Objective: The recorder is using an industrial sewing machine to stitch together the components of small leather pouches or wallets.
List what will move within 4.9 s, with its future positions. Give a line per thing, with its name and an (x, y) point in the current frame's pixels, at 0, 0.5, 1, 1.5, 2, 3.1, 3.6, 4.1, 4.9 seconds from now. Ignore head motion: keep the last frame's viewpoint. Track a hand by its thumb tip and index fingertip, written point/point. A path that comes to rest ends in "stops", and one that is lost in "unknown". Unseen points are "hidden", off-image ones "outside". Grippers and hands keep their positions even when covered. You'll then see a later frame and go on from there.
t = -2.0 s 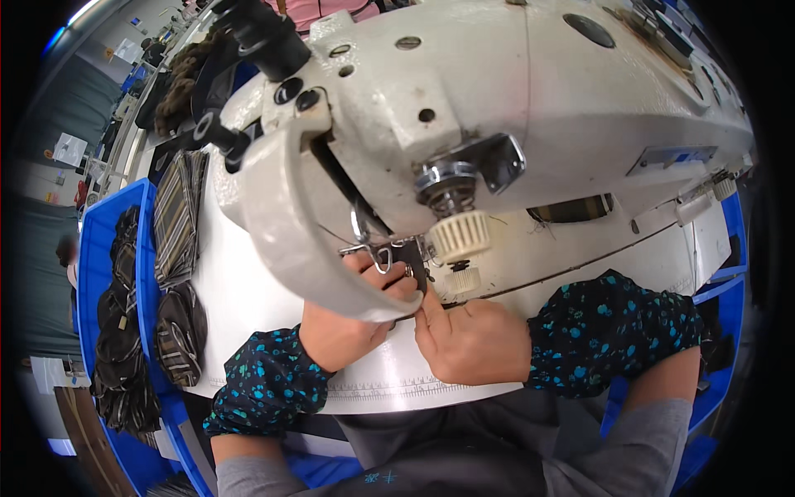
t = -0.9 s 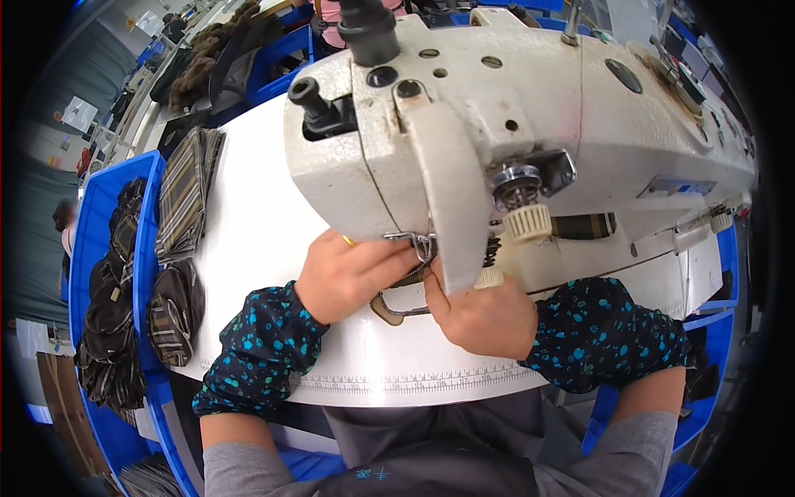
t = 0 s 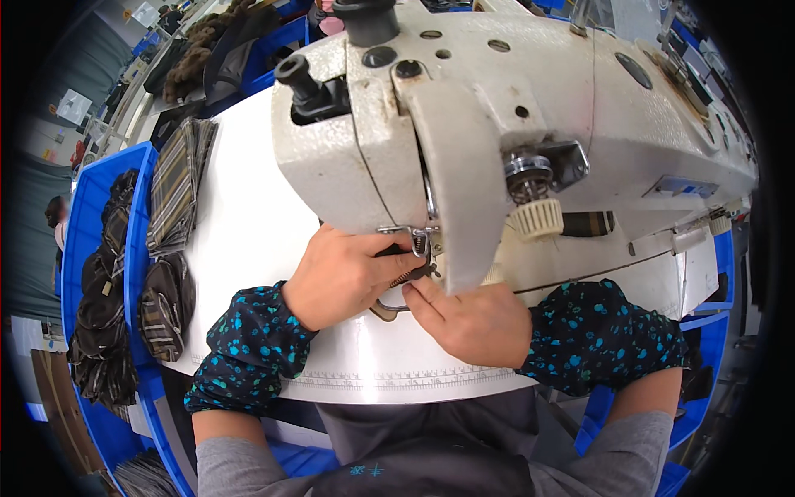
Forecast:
dark zippered pouch with plaid panel: (400, 267) (400, 268) (392, 275) (387, 276) (394, 281) (382, 268) (380, 274) (386, 265) (364, 258)
left hand: (394, 274)/(415, 258) (394, 267)/(411, 254) (398, 261)/(402, 249) (388, 263)/(404, 247) (395, 263)/(400, 253) (394, 300)/(417, 281) (393, 279)/(413, 273) (382, 268)/(404, 250) (341, 246)/(365, 226)
right hand: (434, 312)/(417, 288) (435, 307)/(415, 280) (438, 301)/(418, 274) (435, 304)/(421, 283) (442, 299)/(429, 280) (442, 337)/(436, 316) (438, 326)/(431, 306) (438, 287)/(424, 270) (434, 270)/(417, 255)

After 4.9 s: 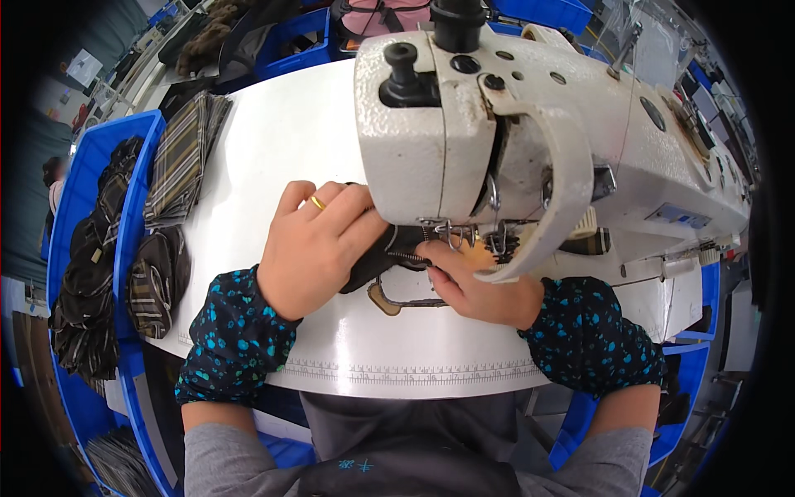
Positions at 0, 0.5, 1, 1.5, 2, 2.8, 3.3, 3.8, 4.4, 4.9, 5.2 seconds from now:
dark zippered pouch with plaid panel: (373, 251) (369, 228) (372, 230) (375, 226) (383, 235) (384, 239) (374, 247) (367, 238) (368, 243) stops
left hand: (353, 237)/(380, 219) (395, 269)/(410, 247) (403, 283)/(408, 265) (407, 266)/(413, 256) (395, 274)/(413, 262) (400, 261)/(411, 250) (408, 245)/(403, 245) (404, 281)/(421, 261) (403, 285)/(426, 264) (404, 280)/(425, 259) (412, 266)/(421, 246)
right hand: (437, 271)/(423, 254) (438, 279)/(431, 266) (436, 275)/(431, 262) (442, 258)/(439, 240) (446, 281)/(429, 267) (438, 285)/(428, 273) (442, 274)/(429, 258) (446, 300)/(431, 268) (448, 306)/(431, 275) (446, 295)/(431, 272) (446, 271)/(443, 261)

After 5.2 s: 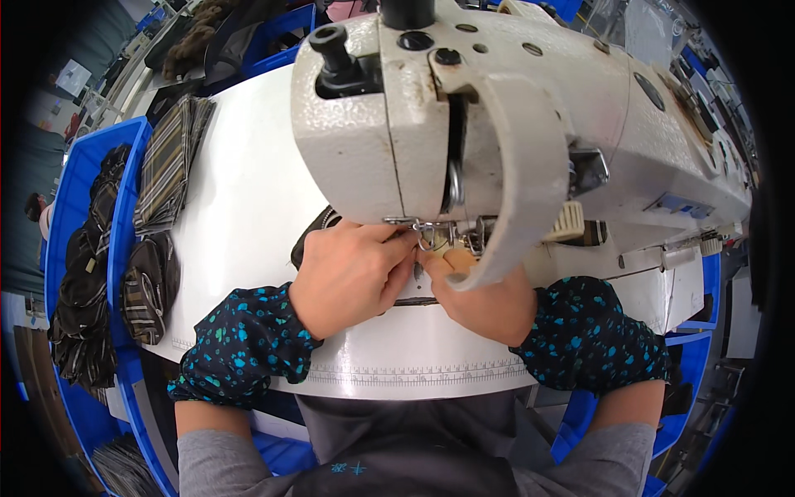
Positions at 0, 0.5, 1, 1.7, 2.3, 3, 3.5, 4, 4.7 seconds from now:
dark zippered pouch with plaid panel: (348, 242) (352, 253) (370, 279) (362, 284) (362, 288) (359, 273) (360, 274) (542, 355) hidden
rounded plaid fabric panel: (586, 232) (586, 232) (586, 232) (586, 232) (586, 232) (586, 232) (586, 232) (586, 232) (569, 209)
left hand: (398, 263)/(406, 241) (391, 264)/(403, 245) (399, 259)/(407, 245) (382, 247)/(390, 224) (388, 251)/(385, 220) (358, 212)/(357, 202) (350, 227)/(339, 216) (351, 286)/(349, 252) (364, 256)/(361, 254)
right hand: (434, 267)/(430, 256) (435, 272)/(422, 254) (441, 278)/(423, 254) (416, 309)/(413, 290) (426, 308)/(417, 281) (427, 298)/(438, 299) (409, 289)/(408, 267) (550, 388)/(567, 376) (562, 223)/(568, 214)

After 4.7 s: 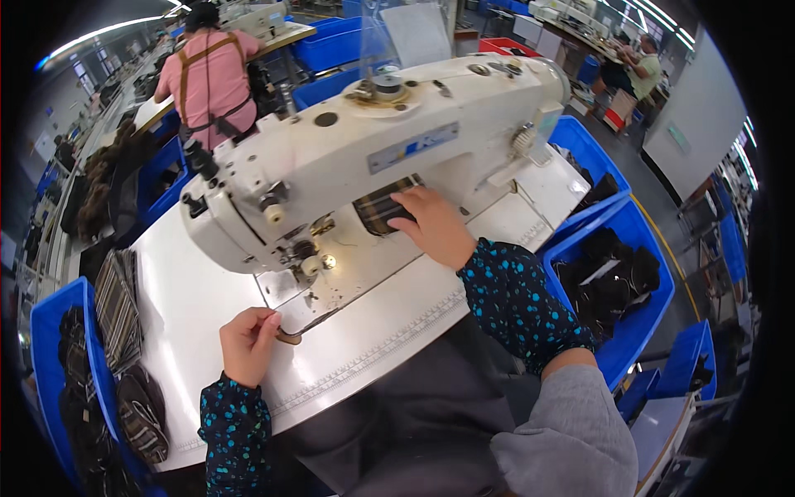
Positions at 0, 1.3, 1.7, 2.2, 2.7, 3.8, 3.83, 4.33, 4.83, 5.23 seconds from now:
rounded plaid fabric panel: (389, 205) (282, 319) (269, 324) (275, 320) (275, 320) hidden hidden hidden hidden hidden
dark zippered pouch with plaid panel: (143, 420) (139, 428) (123, 452) (345, 440) (288, 391) (273, 354) (274, 353) (282, 347) stops
left hand: (275, 317)/(274, 318) (161, 424)/(149, 431) (149, 479)/(129, 474) (340, 470)/(316, 431) (230, 411)/(235, 364) (287, 313)/(288, 307) (290, 309)/(290, 302) (299, 305)/(288, 297) (292, 301)/(288, 296) (287, 297)/(285, 292)
right hand: (400, 218)/(401, 209) (328, 354)/(292, 329) (324, 373)/(288, 346) (355, 443)/(368, 435) (351, 390)/(358, 383) (340, 355)/(325, 341) (342, 356)/(327, 343) (347, 349)/(328, 343) (340, 337)/(323, 328) (337, 338)/(322, 325)

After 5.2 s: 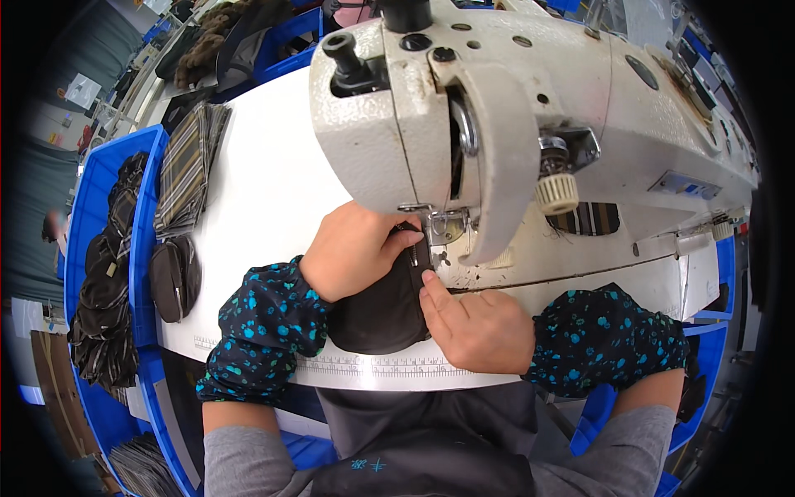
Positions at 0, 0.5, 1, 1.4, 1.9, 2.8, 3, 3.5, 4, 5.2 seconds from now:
dark zippered pouch with plaid panel: (378, 292) (378, 289) (389, 252) (387, 244) (390, 232) (390, 231) (384, 232) (387, 247) (378, 245) (377, 217)
left hand: (410, 236)/(410, 227) (414, 241)/(414, 213) (415, 207)/(413, 179) (407, 195)/(404, 167) (398, 265)/(409, 231) (417, 284)/(423, 243) (413, 275)/(422, 253) (392, 271)/(415, 255) (407, 274)/(428, 260) (417, 240)/(425, 218)
right hand: (445, 312)/(438, 290) (445, 313)/(436, 291) (458, 278)/(442, 251) (456, 272)/(441, 247) (450, 254)/(447, 237) (458, 269)/(461, 269) (456, 278)/(452, 268) (439, 290)/(447, 277) (440, 299)/(452, 297) (453, 259)/(445, 251)

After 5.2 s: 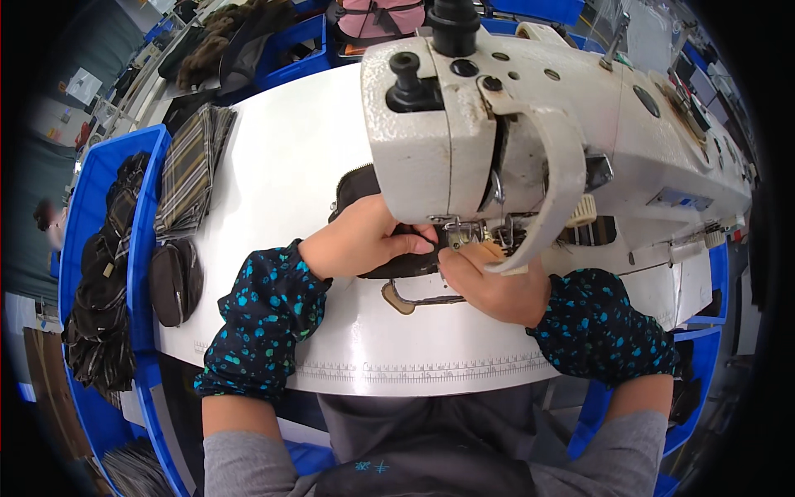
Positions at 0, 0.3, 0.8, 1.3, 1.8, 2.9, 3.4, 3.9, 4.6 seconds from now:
dark zippered pouch with plaid panel: (385, 226) (385, 228) (388, 240) (387, 244) (387, 244) (376, 217) (374, 233) (378, 263) (387, 277)
left hand: (423, 249)/(431, 228) (426, 255)/(431, 235) (421, 265)/(422, 247) (418, 255)/(419, 237) (423, 261)/(424, 244) (422, 252)/(422, 226) (426, 242)/(425, 218) (422, 237)/(417, 213) (419, 235)/(413, 213)
right hand: (459, 268)/(451, 260) (451, 273)/(448, 263) (462, 308)/(443, 280) (456, 301)/(446, 277) (454, 301)/(455, 290) (462, 270)/(447, 250) (461, 269)/(445, 251) (451, 289)/(429, 268) (456, 289)/(455, 284)

